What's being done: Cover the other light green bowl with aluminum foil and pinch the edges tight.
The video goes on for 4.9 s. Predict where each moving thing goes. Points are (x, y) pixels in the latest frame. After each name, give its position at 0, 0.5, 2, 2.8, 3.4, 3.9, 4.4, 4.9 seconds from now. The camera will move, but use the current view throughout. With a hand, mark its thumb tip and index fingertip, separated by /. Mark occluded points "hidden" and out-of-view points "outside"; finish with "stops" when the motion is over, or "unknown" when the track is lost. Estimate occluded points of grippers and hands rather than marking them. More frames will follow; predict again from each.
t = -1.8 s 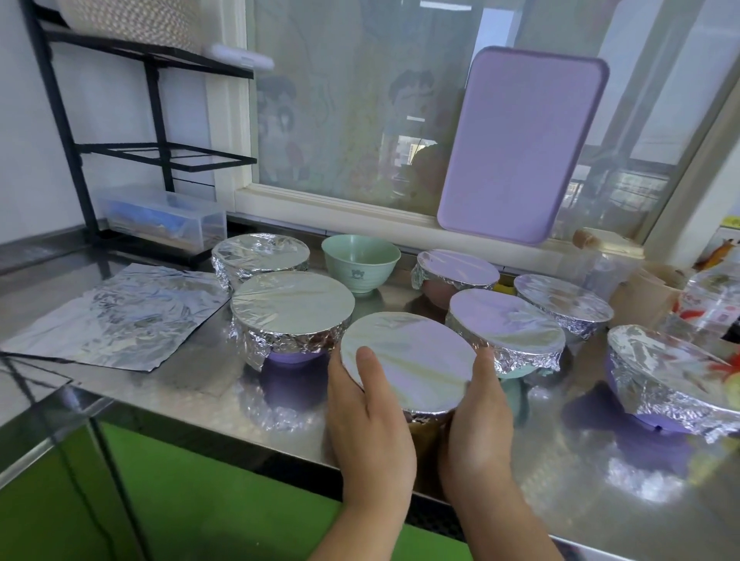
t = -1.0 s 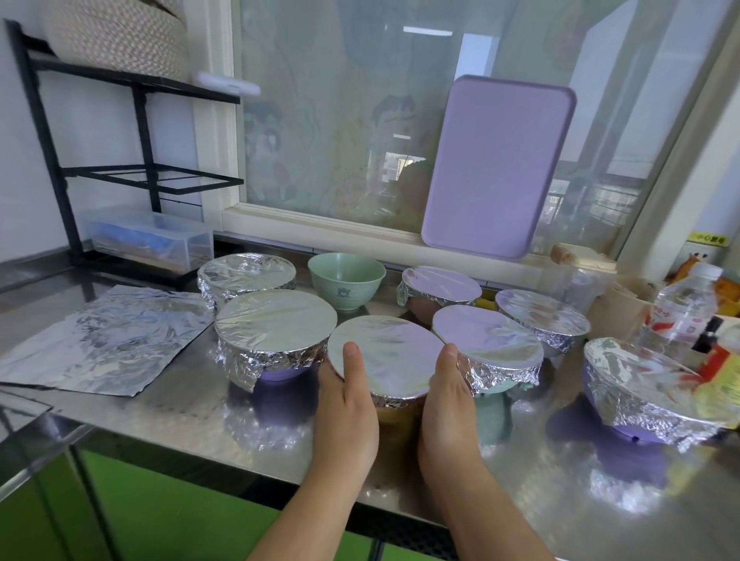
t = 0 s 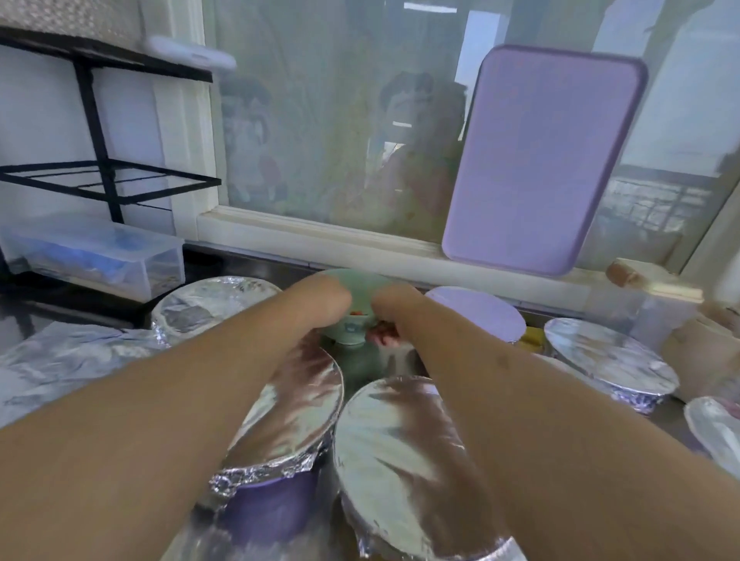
light green bowl: (357, 303) (479, 286) hidden hidden hidden (610, 423) (610, 423) hidden
aluminum foil sheet: (58, 364) (58, 364) (58, 364) (38, 392) outside outside outside (732, 554)
left hand: (336, 294)/(333, 304) (415, 277)/(409, 242) outside outside outside outside unknown
right hand: (384, 311)/(378, 324) (606, 319)/(586, 339) outside/(4, 539) (27, 462)/(33, 460) outside outside outside outside

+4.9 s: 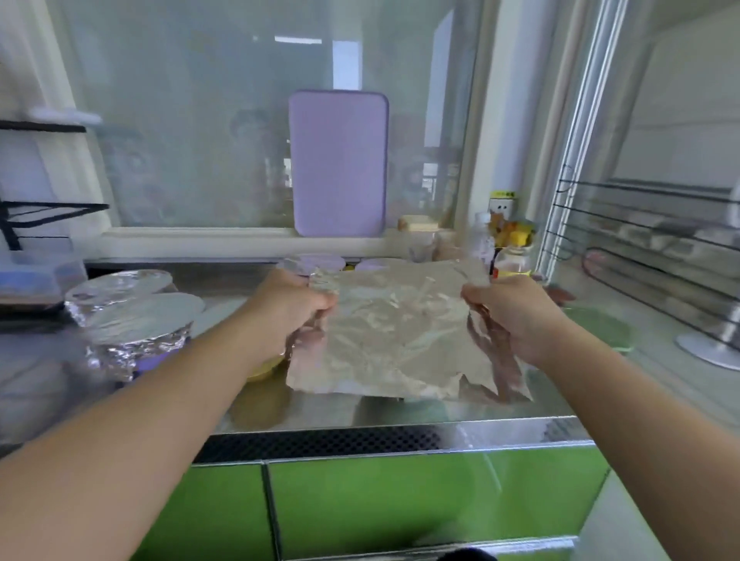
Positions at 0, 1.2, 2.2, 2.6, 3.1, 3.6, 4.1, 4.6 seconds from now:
aluminum foil sheet: (402, 332) (427, 354) (418, 367) (417, 369) (416, 363) stops
left hand: (334, 303)/(329, 312) (434, 333)/(423, 302) (415, 333)/(411, 321) (415, 331)/(395, 330) (441, 370)/(407, 312) (411, 349)/(398, 315) (427, 333)/(402, 308) (454, 391)/(401, 316)
right hand: (465, 293)/(477, 306) (475, 331)/(478, 340) (426, 325)/(425, 336) (426, 328)/(423, 332) (417, 324)/(412, 318) (421, 331)/(414, 323) (426, 343)/(425, 320) (423, 330)/(430, 353)

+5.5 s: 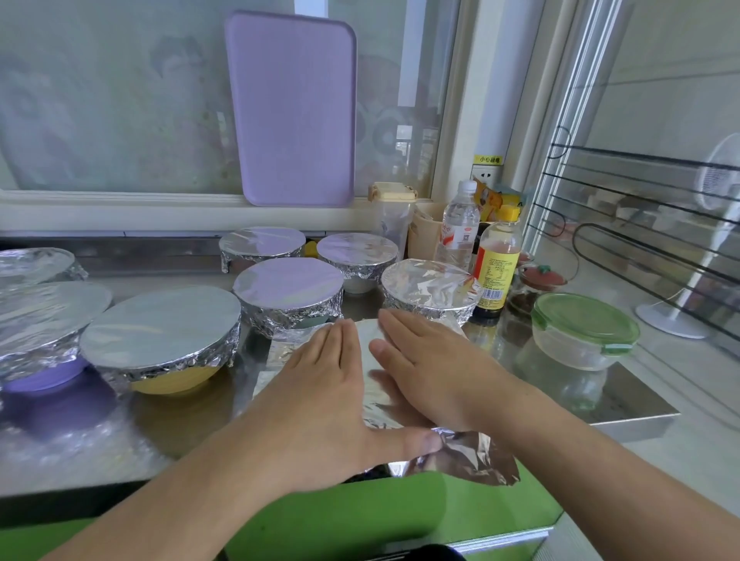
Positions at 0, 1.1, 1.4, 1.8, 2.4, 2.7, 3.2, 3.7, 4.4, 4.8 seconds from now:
aluminum foil sheet: (379, 387) (391, 389) (390, 384) (379, 381) (379, 383) (394, 396) (379, 403) (395, 390) (378, 386) (390, 388)
left hand: (431, 440)/(355, 317) (400, 329)/(380, 306) (375, 325)/(364, 300) (398, 356)/(355, 302) (424, 441)/(341, 310) (399, 328)/(380, 342) (377, 320)/(384, 333) (374, 322)/(366, 356) (353, 335)/(349, 311) (397, 336)/(362, 326)
right hand: (378, 342)/(379, 318) (419, 363)/(425, 361) (420, 365)/(423, 348) (389, 327)/(382, 323) (393, 342)/(392, 330) (403, 351)/(401, 352) (387, 379)/(391, 315) (414, 381)/(413, 323) (388, 337)/(387, 333) (405, 363)/(410, 364)

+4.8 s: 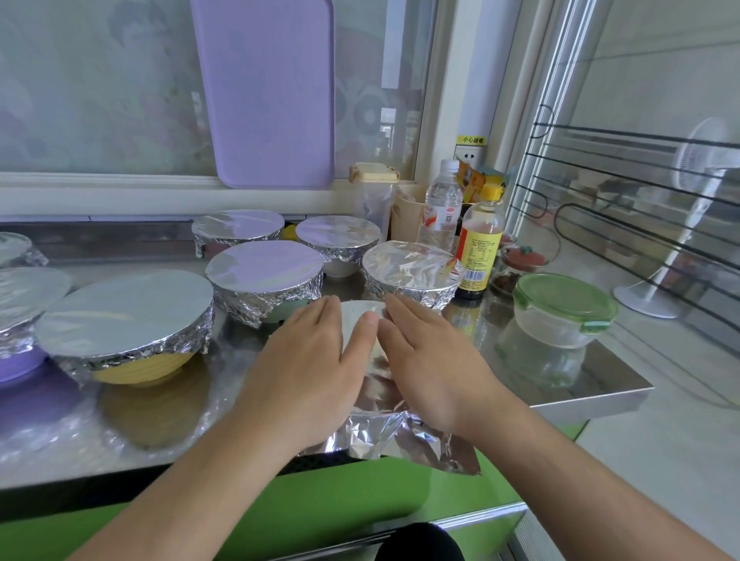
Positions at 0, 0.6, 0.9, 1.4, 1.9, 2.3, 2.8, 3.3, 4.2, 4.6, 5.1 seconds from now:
light green bowl: (365, 370) (364, 370) (375, 376) (374, 380) (380, 389) (388, 392) (397, 392) (389, 390) (388, 392) (387, 392) (394, 389)
left hand: (374, 316)/(341, 308) (388, 350)/(345, 297) (388, 358)/(348, 286) (414, 429)/(355, 290) (432, 444)/(367, 294) (425, 452)/(365, 291) (414, 454)/(364, 288) (426, 434)/(373, 289) (433, 434)/(390, 305) (443, 418)/(394, 296) (436, 423)/(396, 292)
right hand: (385, 344)/(391, 345) (402, 354)/(410, 351) (393, 310)/(395, 325) (400, 332)/(406, 329) (413, 399)/(415, 396) (415, 412)/(412, 408) (437, 400)/(435, 402) (426, 405)/(421, 403) (431, 395)/(416, 338) (446, 403)/(424, 371) (437, 390)/(432, 391)

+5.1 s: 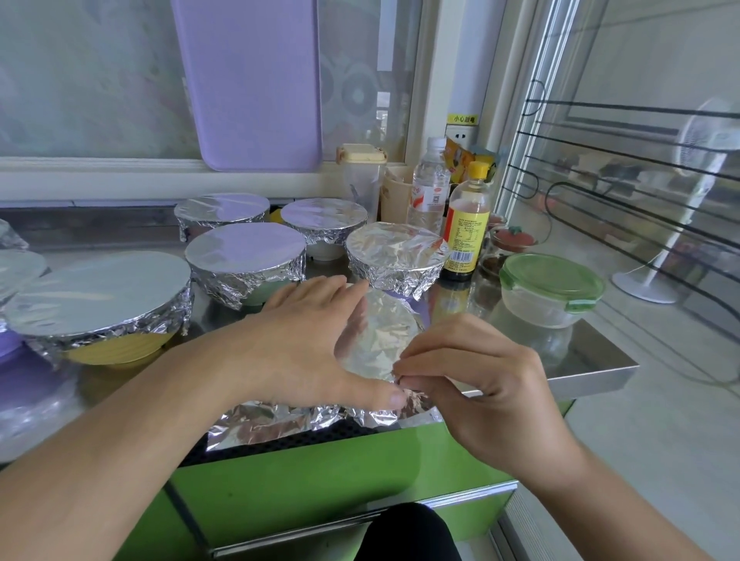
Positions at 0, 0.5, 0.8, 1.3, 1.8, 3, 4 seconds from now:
light green bowl: (347, 356) (345, 357) (345, 358) (342, 359) (344, 357) (332, 357) (331, 360)
aluminum foil sheet: (356, 347) (354, 348) (353, 349) (356, 348) (359, 346) (346, 348) (340, 344)
left hand: (406, 397)/(372, 269) (397, 404)/(380, 286) (387, 421)/(381, 278) (420, 397)/(382, 270) (410, 405)/(376, 269) (384, 404)/(377, 268) (389, 405)/(361, 276)
right hand: (411, 365)/(405, 366) (415, 361)/(414, 357) (424, 359)/(415, 361) (422, 365)/(408, 374) (418, 369)/(400, 374) (415, 356)/(400, 359) (419, 351)/(406, 358)

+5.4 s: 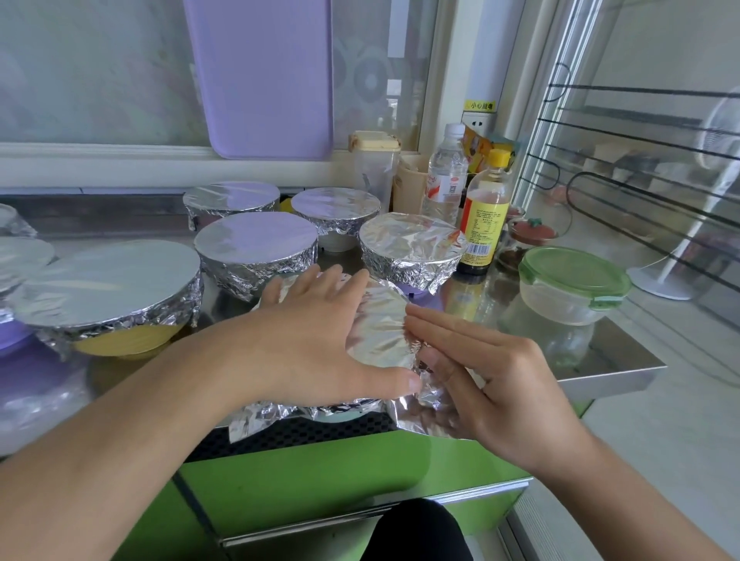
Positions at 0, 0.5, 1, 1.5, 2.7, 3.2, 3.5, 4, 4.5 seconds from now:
left hand: (420, 384)/(368, 266) (416, 395)/(376, 267) (408, 399)/(381, 270) (409, 398)/(381, 287) (413, 404)/(384, 290) (412, 403)/(380, 280) (412, 403)/(380, 273) (394, 442)/(391, 268) (402, 412)/(381, 267)
right hand: (431, 350)/(413, 317) (433, 341)/(424, 345) (427, 372)/(442, 364) (418, 406)/(437, 387) (409, 397)/(429, 402) (392, 416)/(404, 418) (451, 418)/(427, 419) (418, 348)/(409, 346) (420, 367)/(418, 357)

